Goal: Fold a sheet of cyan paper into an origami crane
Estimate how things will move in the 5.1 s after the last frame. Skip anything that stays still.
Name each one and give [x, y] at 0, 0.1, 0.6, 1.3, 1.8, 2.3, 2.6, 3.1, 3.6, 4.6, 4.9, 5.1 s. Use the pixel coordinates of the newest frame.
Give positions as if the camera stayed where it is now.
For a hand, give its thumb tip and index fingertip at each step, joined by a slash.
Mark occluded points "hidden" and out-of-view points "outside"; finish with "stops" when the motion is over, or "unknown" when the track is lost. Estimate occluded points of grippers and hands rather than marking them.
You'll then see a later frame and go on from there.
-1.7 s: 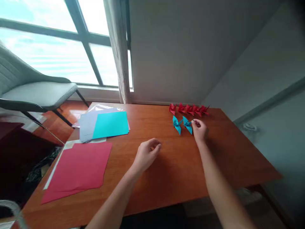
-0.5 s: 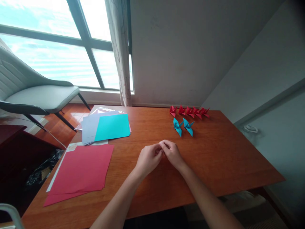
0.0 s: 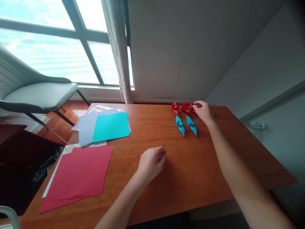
red origami crane: [185, 107] [185, 107] [186, 105] [191, 115] [191, 115] [191, 105] [182, 113] [179, 112] [181, 110] [185, 107] stops
right hand: [194, 106]/[193, 105] [192, 106]/[191, 103] [192, 106]/[189, 106] [192, 119]/[193, 120] [192, 120]/[194, 120] [196, 105]/[195, 105] [192, 106]/[188, 106] [184, 110]/[178, 110] unknown

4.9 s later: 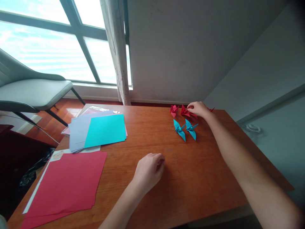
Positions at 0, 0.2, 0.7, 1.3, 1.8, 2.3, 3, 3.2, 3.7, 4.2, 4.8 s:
red origami crane: [174, 111] [174, 111] [174, 111] [174, 110] [169, 107] [167, 118] [172, 116] [171, 116] [174, 109] [174, 112] [174, 113]
right hand: [189, 109]/[187, 109] [189, 109]/[187, 108] [190, 109]/[187, 109] [180, 107]/[178, 106] [177, 107]/[177, 105] [173, 122]/[176, 120] [178, 120]/[180, 117] [178, 120]/[179, 118] [180, 105]/[176, 106] [179, 108]/[175, 109] [184, 106]/[180, 105]

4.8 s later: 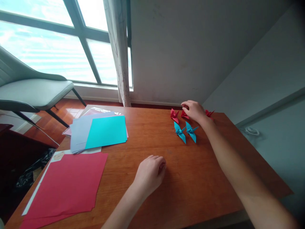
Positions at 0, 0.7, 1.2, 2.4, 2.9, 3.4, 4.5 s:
left hand: [163, 166]/[164, 170] [162, 166]/[164, 170] [163, 166]/[164, 170] [162, 165]/[164, 169] [162, 165]/[164, 170] [161, 166]/[164, 169] [113, 144]/[114, 139]
right hand: [185, 109]/[181, 108] [188, 127]/[183, 127] [188, 129]/[184, 130] [195, 128]/[194, 123] [197, 130]/[195, 128] [199, 131]/[196, 129] [173, 148]/[169, 147]

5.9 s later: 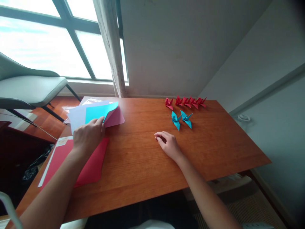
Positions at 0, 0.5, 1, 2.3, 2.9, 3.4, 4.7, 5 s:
cyan paper sheet: [101, 113] [102, 112] [105, 115] [105, 117] [105, 116] [137, 133] [146, 165] [144, 167]
left hand: [105, 124]/[103, 120] [104, 124]/[102, 128] [107, 127]/[107, 126] [106, 129]/[107, 120] [99, 123]/[99, 124] [118, 128]/[113, 136] [141, 164]/[145, 158] [139, 161]/[143, 158]
right hand: [159, 138]/[154, 137] [158, 138]/[154, 138] [158, 139]/[155, 140] [159, 139]/[156, 140] [159, 139]/[156, 140] [158, 138]/[152, 132] [151, 200]/[146, 173] [157, 196]/[150, 188]

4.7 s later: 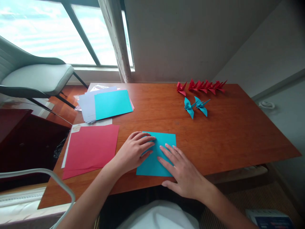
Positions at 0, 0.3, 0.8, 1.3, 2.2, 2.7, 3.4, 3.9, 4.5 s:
cyan paper sheet: [157, 153] [155, 155] [157, 143] [159, 140] [156, 139] [157, 139] [159, 140] [165, 143] [166, 147]
left hand: [152, 151]/[155, 146] [149, 148]/[153, 146] [140, 146]/[151, 136] [170, 173]/[168, 149] [170, 168]/[167, 144] [170, 167]/[167, 144] [170, 166]/[167, 145] [161, 146]/[159, 133] [155, 140]/[149, 141]
right hand: [163, 184]/[157, 160] [169, 181]/[161, 174] [170, 145]/[166, 145] [170, 137]/[163, 134] [165, 134]/[159, 133] [164, 134]/[159, 133] [170, 141]/[170, 135] [177, 138]/[176, 141] [183, 138]/[182, 139]

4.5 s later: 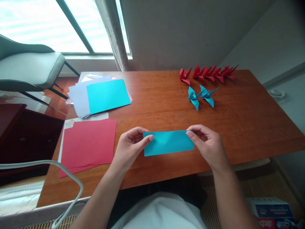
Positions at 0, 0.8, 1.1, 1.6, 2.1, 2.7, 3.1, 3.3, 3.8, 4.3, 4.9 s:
cyan paper sheet: [169, 142] [169, 143] [169, 143] [169, 143] [171, 144] [171, 144] [171, 145] [171, 144] [164, 134] [162, 132] [164, 131]
left hand: [156, 136]/[149, 136] [153, 137]/[148, 136] [153, 136]/[148, 136] [151, 137]/[147, 136] [152, 138]/[148, 137] [153, 138]/[149, 138] [153, 138]/[150, 138] [153, 138]/[149, 138] [149, 130]/[147, 132] [146, 127]/[145, 129] [148, 128]/[157, 130]
right hand: [187, 133]/[186, 133] [187, 131]/[188, 130] [188, 132]/[189, 131] [189, 133]/[190, 132] [189, 133]/[190, 131] [190, 133]/[192, 131] [189, 133]/[191, 132] [190, 133]/[191, 132] [179, 124]/[179, 126] [174, 123]/[175, 125] [174, 122]/[170, 125]

